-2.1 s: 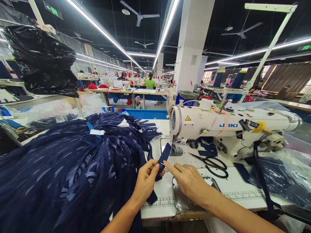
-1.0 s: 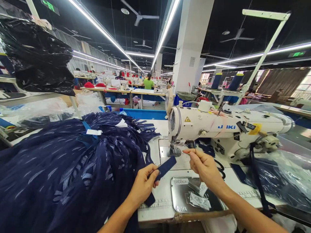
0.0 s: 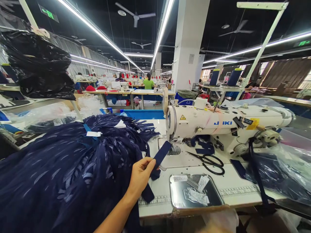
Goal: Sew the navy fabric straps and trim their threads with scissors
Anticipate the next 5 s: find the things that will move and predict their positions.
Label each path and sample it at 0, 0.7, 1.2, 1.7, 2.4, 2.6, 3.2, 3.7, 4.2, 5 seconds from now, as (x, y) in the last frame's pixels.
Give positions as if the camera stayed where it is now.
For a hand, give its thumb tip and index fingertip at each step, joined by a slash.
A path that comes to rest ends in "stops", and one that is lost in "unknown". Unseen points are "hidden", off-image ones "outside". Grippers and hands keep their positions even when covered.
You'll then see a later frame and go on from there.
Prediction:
navy fabric strap: (161, 155) (172, 156) (172, 153) (182, 181) (182, 161) (180, 161) (180, 156) (178, 159) (178, 156) (173, 156)
wooden-handled awl: (212, 168) (229, 157) stops
left hand: (154, 160)/(156, 165) (166, 162)/(167, 172) (165, 168)/(170, 170) (164, 169)/(173, 166) (176, 160)/(176, 161) (175, 162)/(174, 166) (175, 158)/(175, 162) (173, 159)/(174, 162) (173, 156)/(172, 158) (170, 159)/(170, 159)

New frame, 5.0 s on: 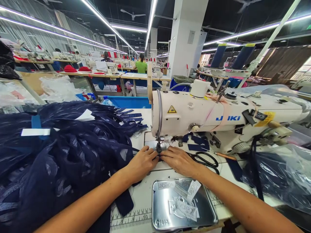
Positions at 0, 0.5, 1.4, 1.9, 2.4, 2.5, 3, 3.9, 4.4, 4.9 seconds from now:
navy fabric strap: (160, 157) (160, 156) (159, 149) (158, 150) (158, 149) (158, 150) (158, 145) (147, 146) (148, 169) (150, 171)
black scissors: (204, 160) (204, 160) (204, 160) (204, 160) (204, 160) (204, 160) (204, 160) (196, 159) (190, 157) (167, 163)
left hand: (155, 161)/(156, 160) (155, 162)/(159, 160) (153, 153)/(156, 153) unknown
right hand: (166, 159)/(161, 160) (167, 160)/(161, 160) (169, 153)/(160, 152) (169, 152)/(159, 151) (169, 152)/(160, 150) (169, 152)/(160, 150) (168, 149)/(160, 146) (201, 157)/(197, 159) (197, 161)/(195, 158) (176, 162)/(172, 161)

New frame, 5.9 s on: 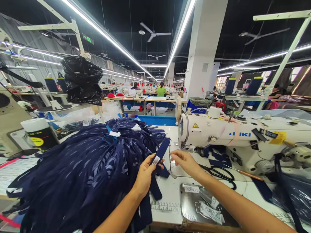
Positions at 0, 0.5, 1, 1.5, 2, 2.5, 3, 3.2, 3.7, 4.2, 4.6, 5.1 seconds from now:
navy fabric strap: (161, 150) (161, 150) (167, 177) (167, 177) (167, 179) (174, 170) (189, 166) (189, 166) (183, 163) (178, 164) stops
left hand: (159, 165)/(160, 156) (160, 161)/(159, 160) (154, 167)/(158, 167) (157, 167)/(159, 164) (164, 168)/(166, 167) (168, 169)/(167, 172) (180, 166)/(184, 165) (179, 166)/(182, 163) (174, 175)/(179, 173) stops
right hand: (172, 156)/(170, 159) (162, 151)/(167, 157) (167, 170)/(167, 172) (168, 174)/(169, 175) (196, 170)/(192, 171) (209, 197)/(207, 194) (208, 189)/(211, 195) (202, 175)/(199, 179) (189, 166)/(192, 173) (181, 164)/(176, 161) stops

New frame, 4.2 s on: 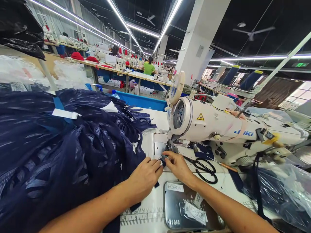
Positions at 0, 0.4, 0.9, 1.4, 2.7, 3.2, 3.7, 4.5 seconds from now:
navy fabric strap: (163, 160) (163, 160) (163, 161) (163, 161) (170, 161) (173, 157) (174, 168) (153, 160)
wooden-handled awl: (228, 168) (228, 168) (228, 168) (228, 168) (228, 168) hidden hidden (154, 169)
left hand: (154, 173)/(162, 171) (155, 173)/(162, 169) (156, 175)/(162, 168) (157, 175)/(162, 168) (155, 169)/(161, 173) (157, 165)/(162, 169) (161, 167)/(161, 170) (152, 174)/(150, 177)
right hand: (166, 159)/(160, 156) (165, 159)/(160, 155) (165, 161)/(160, 155) (167, 164)/(160, 158) (196, 187)/(191, 179) (223, 163)/(218, 163) (220, 169)/(211, 164) (166, 177)/(153, 169)

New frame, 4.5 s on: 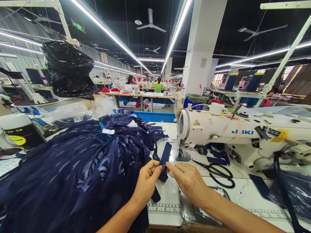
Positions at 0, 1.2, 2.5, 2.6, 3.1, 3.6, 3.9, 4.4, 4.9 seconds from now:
navy fabric strap: (165, 157) (168, 159) (169, 160) (169, 160) (170, 161) (170, 162) (173, 173) (172, 162) (177, 156)
left hand: (164, 166)/(164, 170) (165, 166)/(165, 172) (167, 167)/(166, 171) (167, 167)/(166, 172) (170, 166)/(166, 173) (171, 167)/(167, 174) (172, 172)/(170, 178) (168, 167)/(166, 174) (169, 158)/(168, 163)
right hand: (176, 171)/(166, 165) (174, 171)/(167, 166) (177, 171)/(169, 165) (177, 171)/(170, 165) (178, 171)/(169, 166) (176, 171)/(169, 170) (176, 165)/(181, 175) (188, 180)/(193, 194) (222, 207)/(223, 215)

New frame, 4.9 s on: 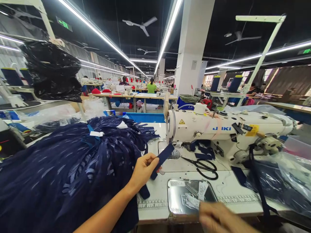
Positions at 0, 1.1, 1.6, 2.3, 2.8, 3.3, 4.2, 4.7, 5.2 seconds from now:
navy fabric strap: (164, 155) (173, 161) (171, 158) (171, 155) (170, 155) (171, 154) (171, 152) (158, 142) (166, 159)
left hand: (157, 157)/(155, 163) (167, 168)/(172, 168) (164, 164)/(171, 161) (165, 158)/(171, 156) (164, 159)/(170, 156) (164, 158)/(170, 154) (166, 155)/(167, 151) (152, 148)/(152, 151) (159, 158)/(160, 160)
right hand: (204, 199)/(205, 206) (178, 164)/(174, 165) (179, 164)/(175, 165) (177, 160)/(173, 159) (177, 160)/(172, 158) (176, 159)/(172, 156) (178, 156)/(175, 152) (201, 157)/(200, 160) (206, 165)/(201, 164)

